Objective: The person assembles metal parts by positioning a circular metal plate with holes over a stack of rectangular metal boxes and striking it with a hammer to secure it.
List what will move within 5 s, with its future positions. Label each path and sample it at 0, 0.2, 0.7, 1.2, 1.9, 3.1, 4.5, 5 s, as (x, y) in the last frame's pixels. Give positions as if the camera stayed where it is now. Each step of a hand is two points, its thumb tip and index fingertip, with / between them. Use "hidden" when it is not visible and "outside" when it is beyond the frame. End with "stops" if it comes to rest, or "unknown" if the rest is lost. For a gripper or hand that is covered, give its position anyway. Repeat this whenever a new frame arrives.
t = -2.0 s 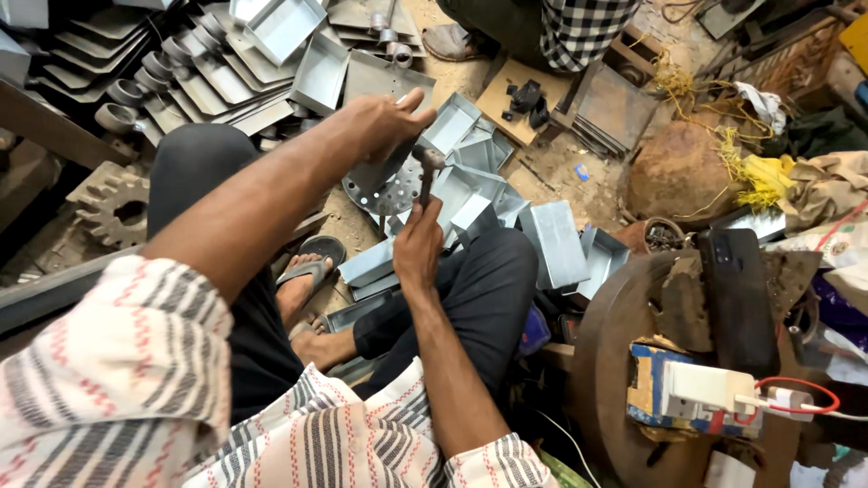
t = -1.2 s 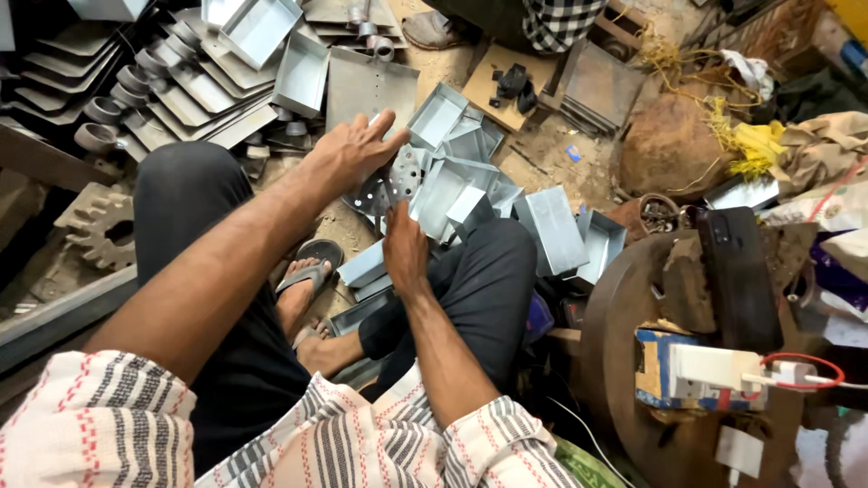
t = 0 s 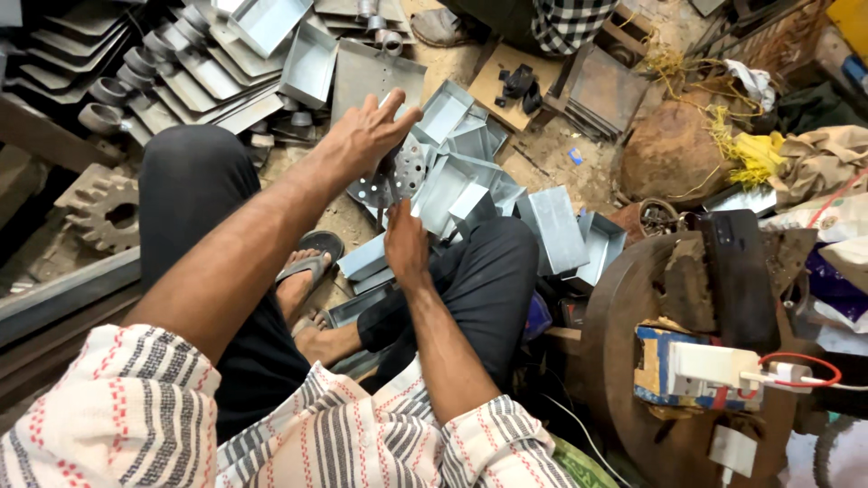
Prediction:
hammer: (393, 187) (399, 179) (390, 186) (388, 192) (393, 192) (428, 183) (452, 180) (433, 179)
rectangular sheet-metal box: (376, 156) (374, 153) (375, 153) (376, 154) (372, 166) (363, 178) (363, 203) (365, 196)
left hand: (371, 144)/(416, 109) (375, 144)/(415, 109) (378, 140)/(421, 102) (387, 131)/(422, 98) (368, 158)/(412, 116) (369, 215)/(362, 134) (393, 172)/(388, 181) (378, 147)/(386, 166)
right hand: (391, 205)/(399, 206) (392, 202)/(401, 199) (388, 204)/(394, 207) (386, 214)/(395, 212) (391, 212)/(397, 213) (410, 188)/(406, 197) (456, 169)/(443, 181) (396, 191)/(417, 191)

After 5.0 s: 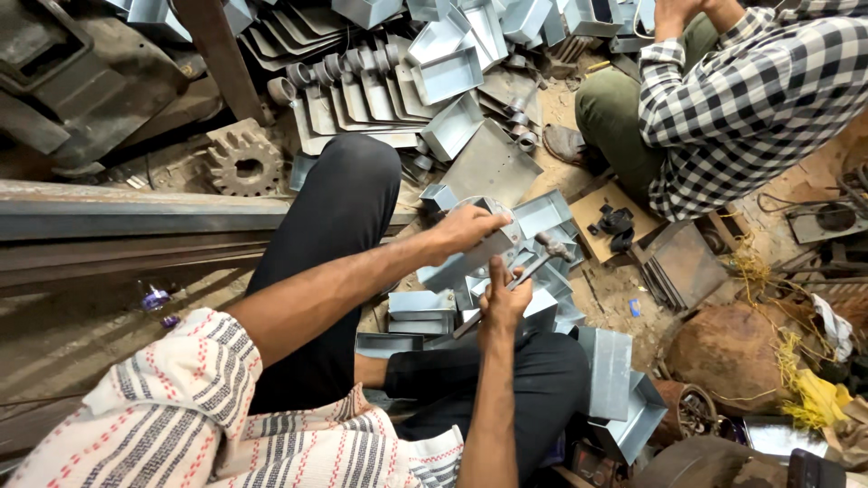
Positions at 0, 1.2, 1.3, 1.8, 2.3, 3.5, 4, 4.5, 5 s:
hammer: (532, 268) (539, 264) (533, 266) (528, 276) (544, 284) (635, 288) (597, 250) (605, 290) (562, 270)
rectangular sheet-metal box: (469, 252) (446, 235) (448, 230) (447, 234) (492, 261) (492, 240) (501, 247) (481, 245) (480, 227)
left hand: (506, 221)/(499, 237) (446, 206)/(444, 210) (445, 204)/(442, 210) (435, 213)/(437, 207) (502, 244)/(496, 229) (466, 274)/(490, 204) (474, 280)/(505, 218) (455, 273)/(496, 223) (470, 231)/(508, 213)
right hand: (496, 261)/(511, 270) (521, 281)/(515, 279) (515, 284)/(513, 282) (513, 289)/(504, 293) (496, 288)/(516, 295) (608, 307)/(586, 304) (578, 271)/(553, 277) (577, 306)/(563, 301) (545, 288)/(532, 288)

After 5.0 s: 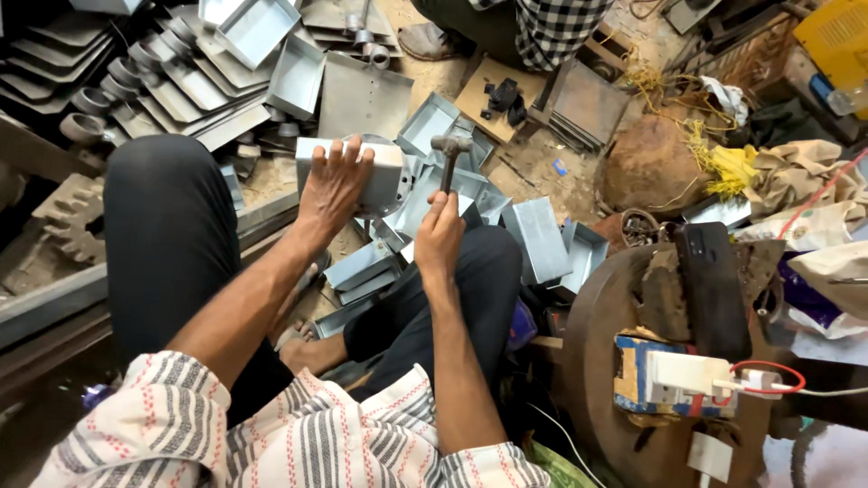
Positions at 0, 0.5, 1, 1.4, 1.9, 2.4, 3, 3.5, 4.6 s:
hammer: (448, 171) (436, 180) (427, 179) (433, 185) (406, 185) (400, 199) (397, 195) (424, 192) (415, 207)
rectangular sheet-metal box: (355, 171) (353, 190) (351, 187) (359, 155) (358, 144) (354, 154) (355, 157) (349, 154) (355, 149)
left hand: (352, 180)/(368, 144) (366, 220)/(359, 164) (365, 218)/(358, 164) (371, 181)/(354, 154) (377, 181)/(374, 182) (378, 186)/(377, 183) (378, 190)/(371, 193) (373, 189)/(370, 185) (367, 163)/(357, 147)
right hand: (439, 196)/(432, 202) (427, 207)/(423, 207) (419, 204)/(413, 207) (424, 204)/(418, 203) (406, 221)/(411, 176) (402, 236)/(398, 189) (392, 234)/(398, 190) (407, 226)/(392, 213) (407, 229)/(424, 194)

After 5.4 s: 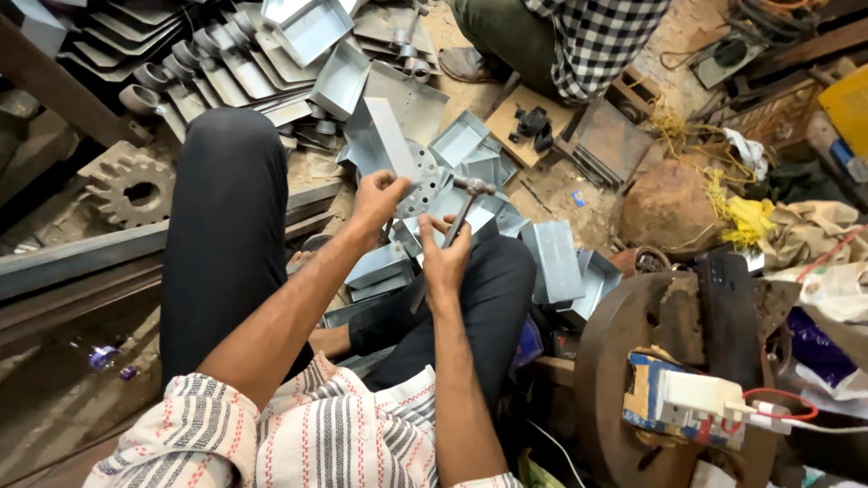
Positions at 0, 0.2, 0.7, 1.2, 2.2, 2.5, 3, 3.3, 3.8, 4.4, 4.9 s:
hammer: (461, 214) (453, 212) (441, 221) (442, 195) (467, 211) (475, 208) (496, 202) (438, 193) (467, 208) (458, 200) (443, 203)
rectangular sheet-metal box: (380, 141) (381, 157) (383, 172) (371, 153) (375, 171) (390, 161) (370, 178) (371, 179) (387, 185) (299, 74) (315, 156)
left hand: (406, 181)/(405, 191) (413, 201)/(405, 202) (361, 159)/(330, 153) (346, 144)/(337, 133) (409, 174)/(412, 176) (405, 172)/(410, 167) (390, 181)/(393, 166) (392, 185)/(393, 165) (375, 188)/(351, 167) (291, 84)/(309, 104) (340, 156)/(344, 162)
right hand: (423, 217)/(444, 216) (404, 228)/(437, 222) (428, 223)/(424, 227) (435, 220)/(434, 213) (460, 224)/(444, 225) (466, 225)/(451, 225) (476, 224)/(476, 216) (428, 213)/(433, 215) (456, 229)/(451, 222) (450, 215)/(442, 216) (440, 219)/(431, 221)

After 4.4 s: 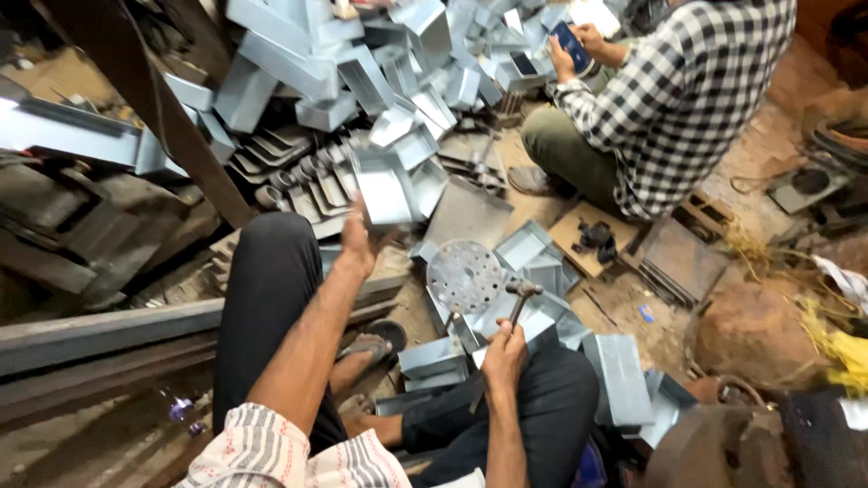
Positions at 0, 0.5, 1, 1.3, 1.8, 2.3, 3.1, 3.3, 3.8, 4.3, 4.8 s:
hammer: (517, 309) (501, 310) (487, 312) (470, 314) (489, 305) (491, 304) (527, 320) (508, 315) (491, 319) stops
rectangular sheet-metal box: (384, 187) (382, 255) stops
rectangular sheet-metal box: (618, 378) (618, 378) (618, 378) (618, 378) (630, 383) (649, 321) (461, 287) (452, 296) (445, 301) (454, 297) (452, 299)
left hand: (377, 198)/(388, 213) (409, 257)/(411, 262) (410, 269)/(402, 260) (516, 275)/(519, 264) (643, 383)/(672, 388) (625, 339)/(670, 294) (480, 290)/(452, 285) (476, 306)/(436, 280) (468, 302)/(424, 284) (470, 295)/(448, 284) (464, 287)/(448, 277)
right hand: (507, 324)/(500, 323) (497, 326)/(488, 326) (484, 322)/(474, 324) (468, 325)/(463, 326) (483, 318)/(478, 320) (476, 316)/(483, 313) (522, 320)/(507, 323) (502, 325)/(490, 324) (484, 327)/(479, 330) stops

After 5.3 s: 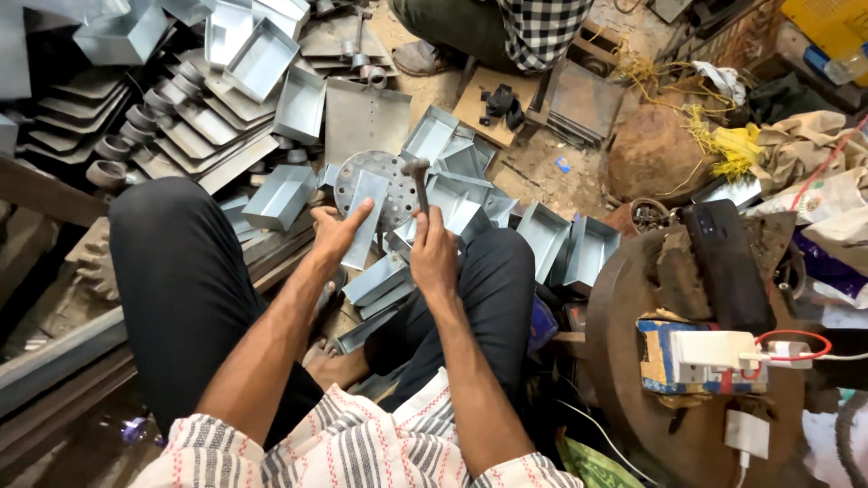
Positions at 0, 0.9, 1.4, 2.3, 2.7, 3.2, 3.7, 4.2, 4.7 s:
hammer: (422, 192) (437, 187) (433, 222) (426, 217) (447, 207) (443, 226) (438, 228) stops
rectangular sheet-metal box: (362, 217) (361, 218) (353, 205) (356, 179) (379, 236) (381, 209) stops
left hand: (368, 206)/(331, 211) (372, 207)/(331, 214) (367, 197)/(327, 200) (367, 177)/(335, 154) (372, 202)/(386, 224) (343, 159)/(378, 197) (375, 178)/(371, 184) stops
right hand: (420, 215)/(416, 216) (428, 213)/(425, 221) (431, 234)/(416, 245) (425, 229)/(411, 242) (409, 231)/(431, 222) (417, 231)/(429, 230) (411, 239)/(425, 242) stops

